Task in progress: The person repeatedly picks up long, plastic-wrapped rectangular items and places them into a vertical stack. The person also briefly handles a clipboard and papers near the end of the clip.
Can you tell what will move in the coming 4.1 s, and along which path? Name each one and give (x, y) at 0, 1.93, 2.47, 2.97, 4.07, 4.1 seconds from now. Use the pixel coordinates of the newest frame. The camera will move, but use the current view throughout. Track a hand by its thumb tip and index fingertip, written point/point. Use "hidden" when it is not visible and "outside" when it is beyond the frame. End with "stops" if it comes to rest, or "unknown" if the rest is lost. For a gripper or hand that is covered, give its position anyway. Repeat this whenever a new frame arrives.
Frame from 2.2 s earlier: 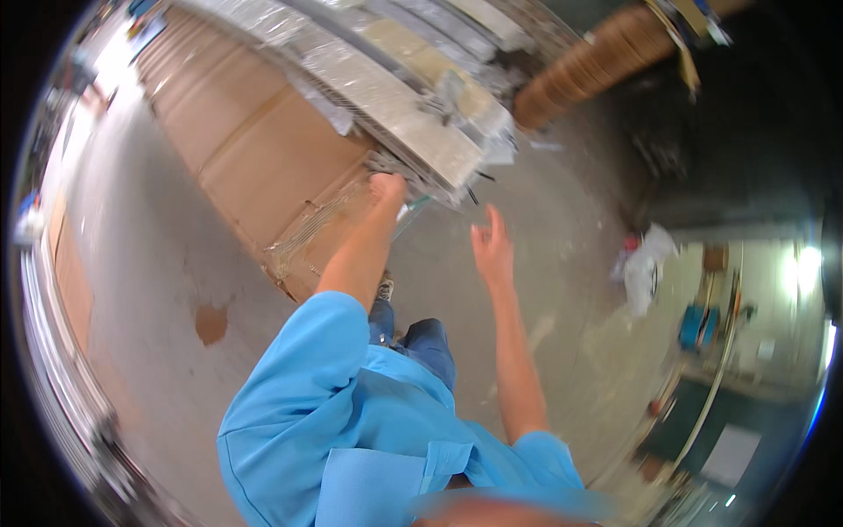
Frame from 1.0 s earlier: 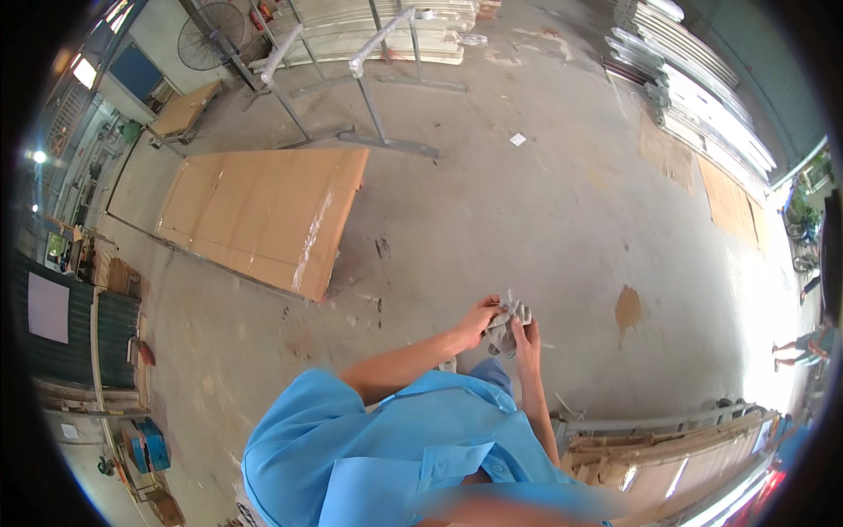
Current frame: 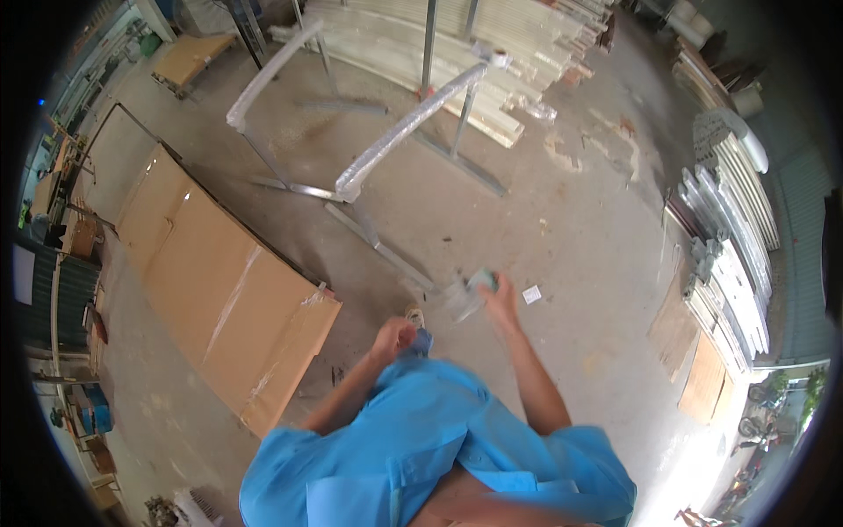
left hand: (407, 318)/(413, 321) (471, 105)/(459, 95) (488, 250)/(475, 263) (418, 489)/(416, 480) outside outside
right hand: (478, 284)/(490, 272) (529, 184)/(527, 186) (468, 237)/(474, 235) (374, 383)/(380, 377) outside outside

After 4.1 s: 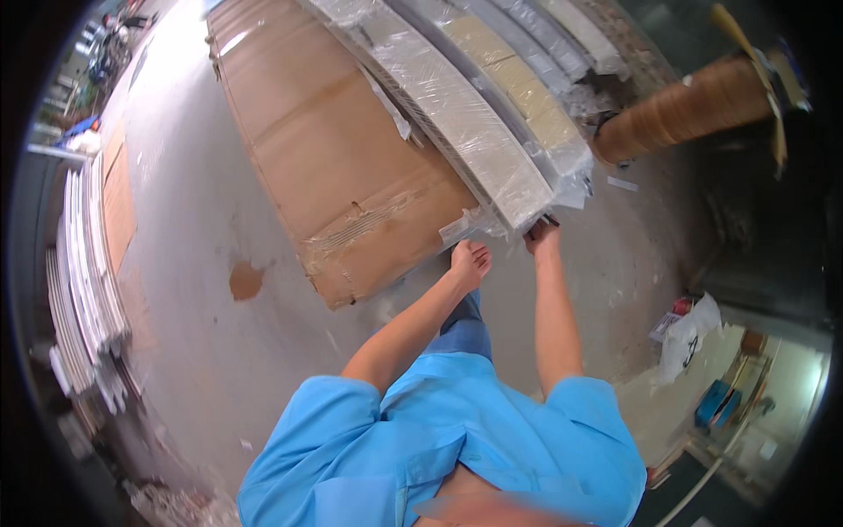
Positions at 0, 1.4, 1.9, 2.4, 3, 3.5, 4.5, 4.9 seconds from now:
long plastic-wrapped beige bundle: (441, 112) (238, 147) (159, 226) (118, 263) (87, 288) (80, 297) (73, 292) (78, 281)
left hand: (467, 241)/(485, 244) (279, 311)/(306, 295) (185, 346)/(201, 332) (140, 348)/(157, 346) (116, 358)/(127, 354) (104, 356)/(114, 355) (90, 339)/(97, 337) (93, 325)/(100, 324)
right hand: (551, 215)/(535, 212) (321, 292)/(315, 290) (196, 319)/(202, 321) (148, 340)/(148, 340) (118, 350)/(125, 350) (105, 348)/(108, 348) (94, 327)/(99, 329) (96, 312)/(101, 314)

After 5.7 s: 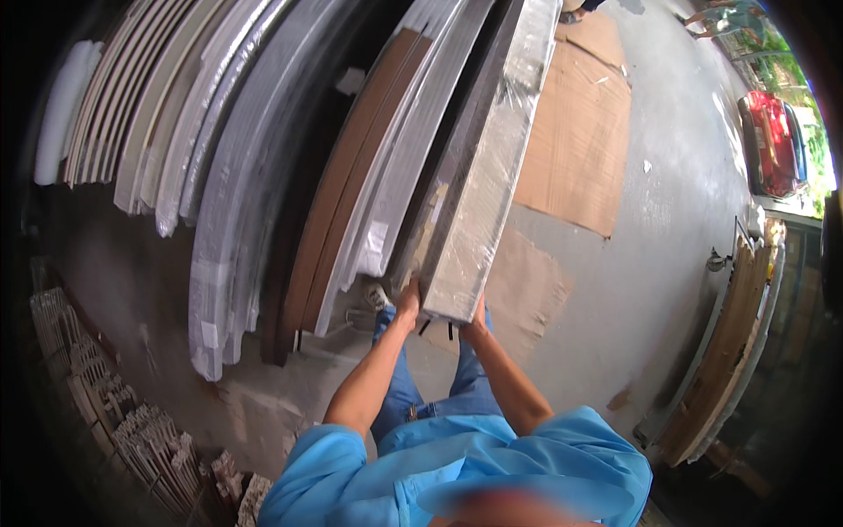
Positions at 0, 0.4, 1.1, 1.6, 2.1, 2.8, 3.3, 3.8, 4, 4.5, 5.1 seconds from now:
long plastic-wrapped beige bundle: (489, 165) (487, 192) (465, 214) (447, 228) (465, 113) stops
left hand: (413, 272)/(422, 280) (416, 282)/(424, 290) (405, 276)/(408, 279) (393, 279)/(394, 285) (454, 317)/(451, 320) (508, 368)/(500, 369) (595, 403)/(588, 399) (629, 462)/(626, 458) (631, 467)/(628, 464) (647, 455)/(643, 457) (679, 449)/(675, 451)
right hand: (482, 282)/(460, 276) (471, 276)/(452, 279) (461, 278)/(448, 283) (446, 279)/(439, 292) (534, 359)/(528, 362) (483, 447)/(477, 444) (584, 494)/(582, 491) (539, 493)/(538, 491) (562, 496)/(561, 494) (626, 509)/(625, 505) (682, 459)/(678, 456)

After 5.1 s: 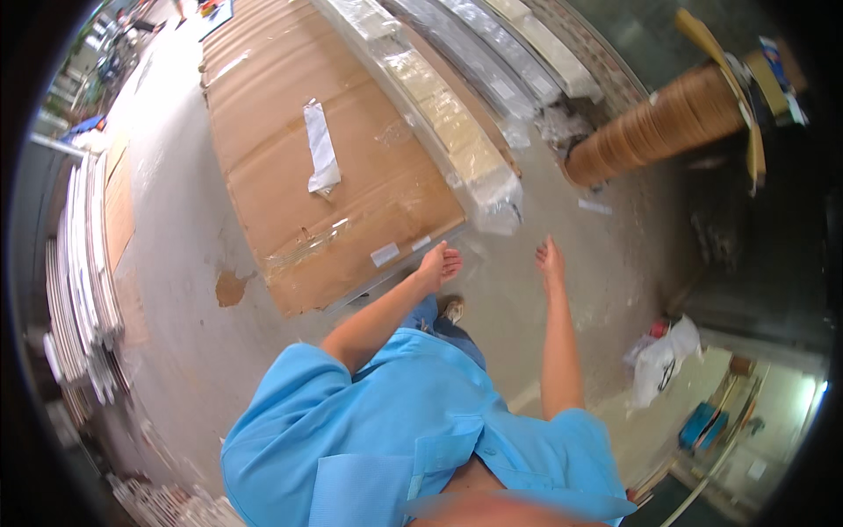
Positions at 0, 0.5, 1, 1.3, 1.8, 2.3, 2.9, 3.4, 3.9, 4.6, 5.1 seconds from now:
long plastic-wrapped gray and tan bundle: (424, 99) (410, 81) (380, 57) (298, 75) (166, 198) (129, 259) (96, 282) (84, 288) (75, 285) (74, 273) (76, 276)
left hand: (444, 241)/(458, 254) (454, 207)/(470, 208) (436, 206)/(460, 200) (377, 229)/(405, 214) (213, 315)/(232, 290) (180, 358)/(192, 349) (129, 363)/(138, 357) (114, 357)/(119, 351) (91, 334)/(98, 330) (94, 335)/(97, 331) (98, 330)/(101, 328)
right hand: (551, 241)/(545, 245) (501, 166)/(486, 181) (494, 154)/(471, 171) (437, 160)/(409, 180) (241, 267)/(257, 270) (185, 327)/(191, 330) (140, 339)/(140, 344) (117, 329)/(119, 338) (97, 313)/(100, 319) (98, 316)/(98, 320) (97, 309)/(99, 311)

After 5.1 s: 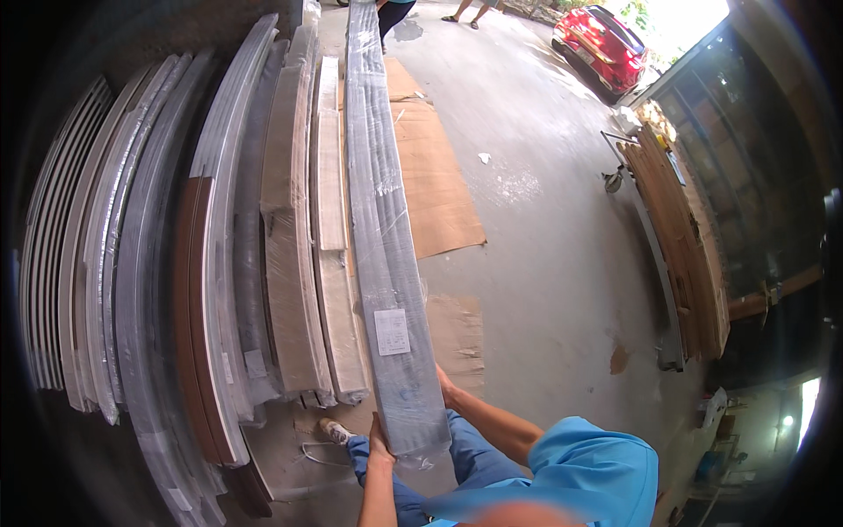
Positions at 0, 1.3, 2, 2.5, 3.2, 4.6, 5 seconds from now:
long plastic-wrapped gray and tan bundle: (386, 237) (366, 335) (306, 190) (306, 190) (306, 190) (306, 190) hidden
left hand: (375, 412)/(395, 407) (353, 435)/(361, 428) (340, 447)/(342, 453) (419, 321)/(414, 322) (458, 263)/(460, 282) (458, 65)/(453, 75) (501, 66)/(495, 71)
right hand: (421, 359)/(404, 365) (388, 381)/(378, 391) (457, 366)/(465, 358) (712, 299)/(713, 308) (552, 305)/(547, 309) (665, 126)/(674, 139) (611, 138)/(610, 145)

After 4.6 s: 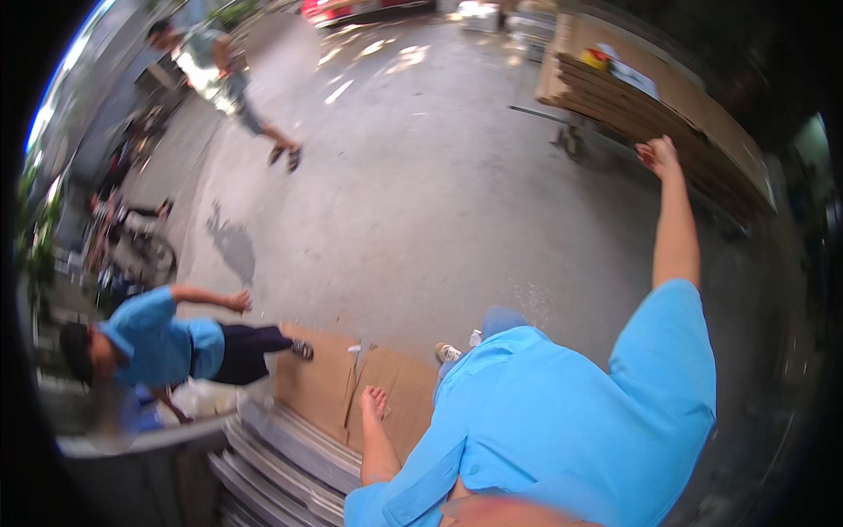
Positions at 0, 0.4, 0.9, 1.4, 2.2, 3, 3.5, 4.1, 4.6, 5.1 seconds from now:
printed white paper label strip: hidden hidden (610, 49) (610, 49) (598, 55) (634, 42) (626, 41) (620, 55) (624, 50) (620, 32)
bunch of white paper label strips: hidden hidden hidden (607, 45) (604, 58) (600, 51) (594, 17) (605, 42) stops
left hand: (367, 384)/(374, 386) (381, 308)/(385, 313) (491, 210)/(489, 216) (584, 82)/(581, 85) (596, 70)/(599, 61) (585, 51)/(585, 54) (577, 20)/(571, 20) (598, 48)/(603, 60) (596, 33)/(605, 49) (591, 39)/(596, 48)
right hand: (649, 142)/(663, 135) (586, 233)/(587, 235) (628, 140)/(628, 143) (630, 89)/(632, 94) (599, 65)/(602, 65) (629, 44)/(628, 45) (620, 43)/(616, 43) (614, 56)/(604, 55) (618, 53)/(612, 52) (620, 39)/(615, 39)

